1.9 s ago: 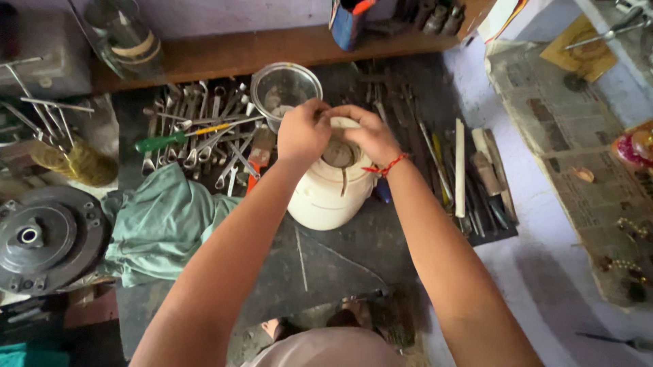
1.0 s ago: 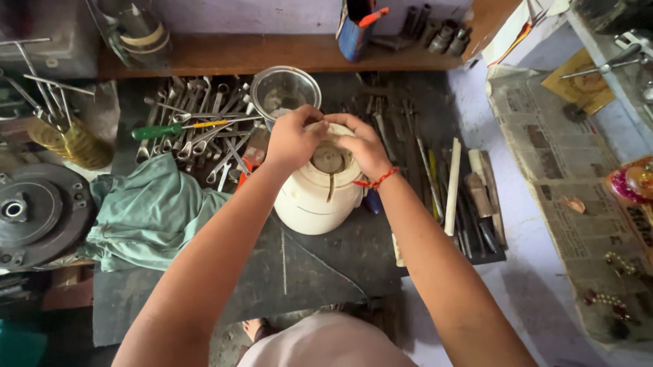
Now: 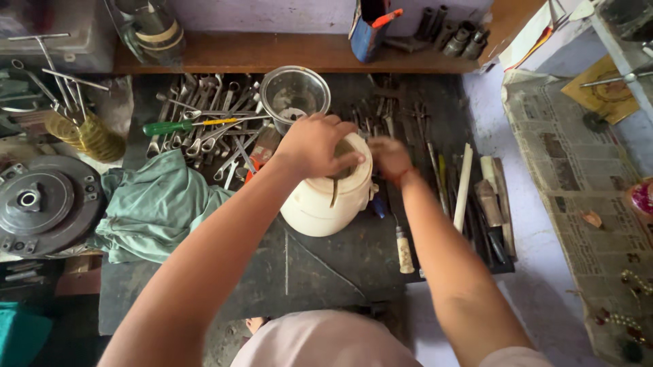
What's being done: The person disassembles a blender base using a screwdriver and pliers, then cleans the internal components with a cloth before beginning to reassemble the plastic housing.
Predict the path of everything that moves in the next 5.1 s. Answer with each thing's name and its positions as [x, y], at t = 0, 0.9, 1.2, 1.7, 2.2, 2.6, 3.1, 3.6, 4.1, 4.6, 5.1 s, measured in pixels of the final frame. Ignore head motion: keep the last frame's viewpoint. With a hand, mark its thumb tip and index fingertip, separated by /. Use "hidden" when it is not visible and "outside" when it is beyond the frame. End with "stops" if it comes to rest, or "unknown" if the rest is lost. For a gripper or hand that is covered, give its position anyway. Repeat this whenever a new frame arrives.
cream plastic blender base: [326, 190] [295, 201] [289, 194] [301, 174] [313, 180] [313, 183] stops
yellow-handled screwdriver: hidden [306, 152] [314, 152] [365, 86] [357, 140] [386, 159] [366, 149] [383, 145] [367, 162] [373, 132] [383, 167]
left hand: [361, 160]/[353, 131] [270, 205]/[274, 175] [268, 191]/[273, 163] [287, 127]/[288, 110] [302, 124]/[313, 107] [309, 129]/[316, 112] [307, 134]/[322, 122] [320, 126]/[328, 122] [317, 129]/[320, 120] stops
right hand: [368, 149]/[365, 142] [320, 152]/[310, 145] [318, 141]/[317, 141] [358, 89]/[357, 72] [347, 141]/[337, 130] [375, 160]/[360, 152] [348, 148]/[332, 143] [369, 156]/[362, 153] [352, 160]/[335, 149] [356, 142]/[357, 140] [371, 175]/[358, 168]

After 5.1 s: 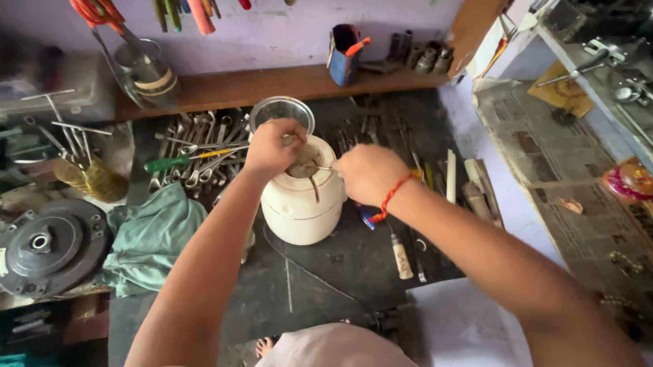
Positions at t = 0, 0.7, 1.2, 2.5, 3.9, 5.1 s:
yellow-handled screwdriver: [362, 171] [335, 181] [351, 158] [356, 166] [352, 182] [363, 176]
right hand: [352, 180]/[340, 175] [327, 184]/[309, 169] [334, 162]/[333, 166] [340, 171]/[334, 172] [331, 181]/[333, 184] [341, 174]/[336, 170]

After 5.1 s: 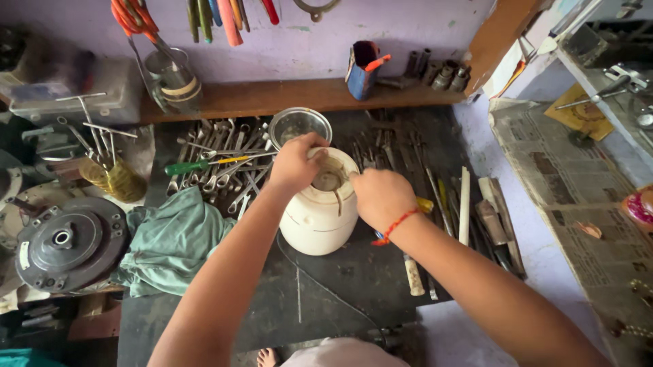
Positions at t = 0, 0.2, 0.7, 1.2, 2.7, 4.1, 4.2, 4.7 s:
yellow-handled screwdriver: [384, 192] [400, 190] [382, 190] [391, 193] [347, 225] [338, 232] [338, 232] [341, 238]
left hand: [325, 152]/[324, 144] [325, 153]/[325, 147] [324, 153]/[324, 147] [325, 154]/[324, 147] [328, 158]/[328, 146] [331, 161]/[330, 152] stops
right hand: [361, 188]/[357, 184] [375, 193]/[364, 191] [362, 191]/[363, 194] [376, 198]/[368, 197] [341, 230]/[343, 213] [342, 242]/[340, 252] [343, 243]/[342, 254] [342, 249]/[341, 263]

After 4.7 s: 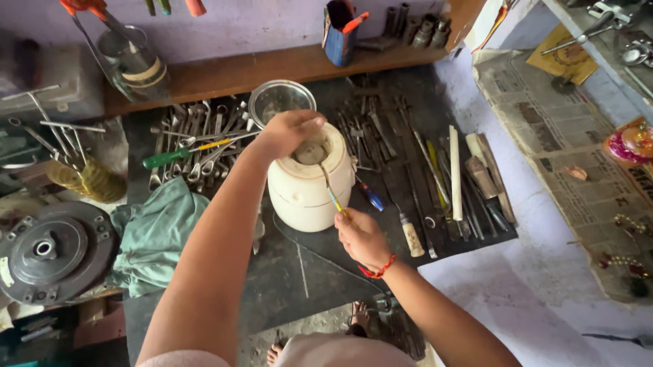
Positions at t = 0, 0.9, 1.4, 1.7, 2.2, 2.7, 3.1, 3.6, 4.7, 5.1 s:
yellow-handled screwdriver: [338, 205] [337, 206] [332, 201] [334, 204] [395, 166] [403, 170] [495, 153] [434, 161] [343, 210] [334, 205]
long blue-handled screwdriver: [360, 183] [360, 183] [360, 183] [360, 183] [363, 185] [371, 180] [407, 136] outside [202, 56] [221, 41]
left hand: [320, 123]/[320, 121] [316, 110]/[325, 123] [311, 122]/[314, 120] [316, 122]/[316, 119] [311, 121]/[310, 117] [315, 122]/[312, 116] [329, 130]/[327, 72] outside/[219, 6] outside outside
right hand: [340, 216]/[341, 230] [337, 218]/[336, 229] [339, 212]/[336, 221] [346, 221]/[337, 229] [371, 188]/[388, 185] [381, 192]/[392, 192] [446, 184]/[471, 187] [427, 183]/[408, 194] [352, 236]/[343, 220] [336, 222]/[327, 211]

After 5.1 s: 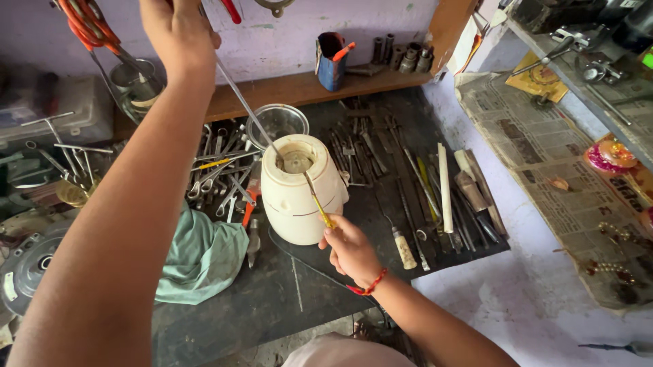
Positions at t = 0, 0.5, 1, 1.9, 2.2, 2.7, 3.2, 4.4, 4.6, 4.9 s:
yellow-handled screwdriver: [324, 215] [322, 214] [324, 214] [321, 214] [323, 213] [322, 217] [333, 228] [404, 196] [404, 216] [429, 189]
long blue-handled screwdriver: [221, 69] [239, 76] [227, 76] [203, 70] [207, 71] [187, 108] [243, 68] [368, 193] stops
small round coupler disc: [296, 162] [296, 162] [296, 162] [296, 162] [296, 162] [387, 154] [412, 226] [408, 225] [408, 225] [418, 210]
left hand: outside outside outside outside outside [132, 65]/[138, 69] outside [343, 165]/[329, 150] stops
right hand: [327, 231]/[319, 221] [327, 227]/[317, 222] [326, 226]/[316, 220] [327, 230]/[315, 220] [328, 231]/[318, 222] [329, 235]/[320, 224] [339, 244]/[333, 241] [394, 209]/[398, 199] [403, 226]/[406, 215] [416, 208]/[419, 204]

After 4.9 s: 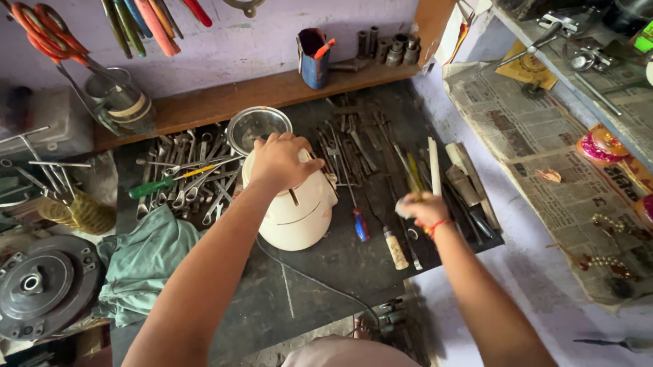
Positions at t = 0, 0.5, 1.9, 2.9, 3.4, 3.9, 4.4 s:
cream plastic blender base: [292, 204] [291, 204] [284, 200] [277, 196] [272, 141] [311, 171] [317, 176]
yellow-handled screwdriver: [416, 186] [412, 179] [339, 187] [340, 189] [364, 107] [350, 110] [307, 143]
small round coupler disc: [404, 208] [412, 173] [499, 108] stops
left hand: [320, 165]/[308, 153] [319, 165]/[306, 153] [313, 161]/[275, 139] [286, 176]/[268, 131] [241, 130]/[215, 83] [267, 196]/[268, 171] [276, 154]/[282, 162]
right hand: [404, 205]/[407, 201] [406, 175]/[409, 171] [328, 204]/[324, 202] [329, 195]/[330, 191] [347, 131]/[353, 123] [352, 123]/[353, 125] [309, 152]/[303, 150]

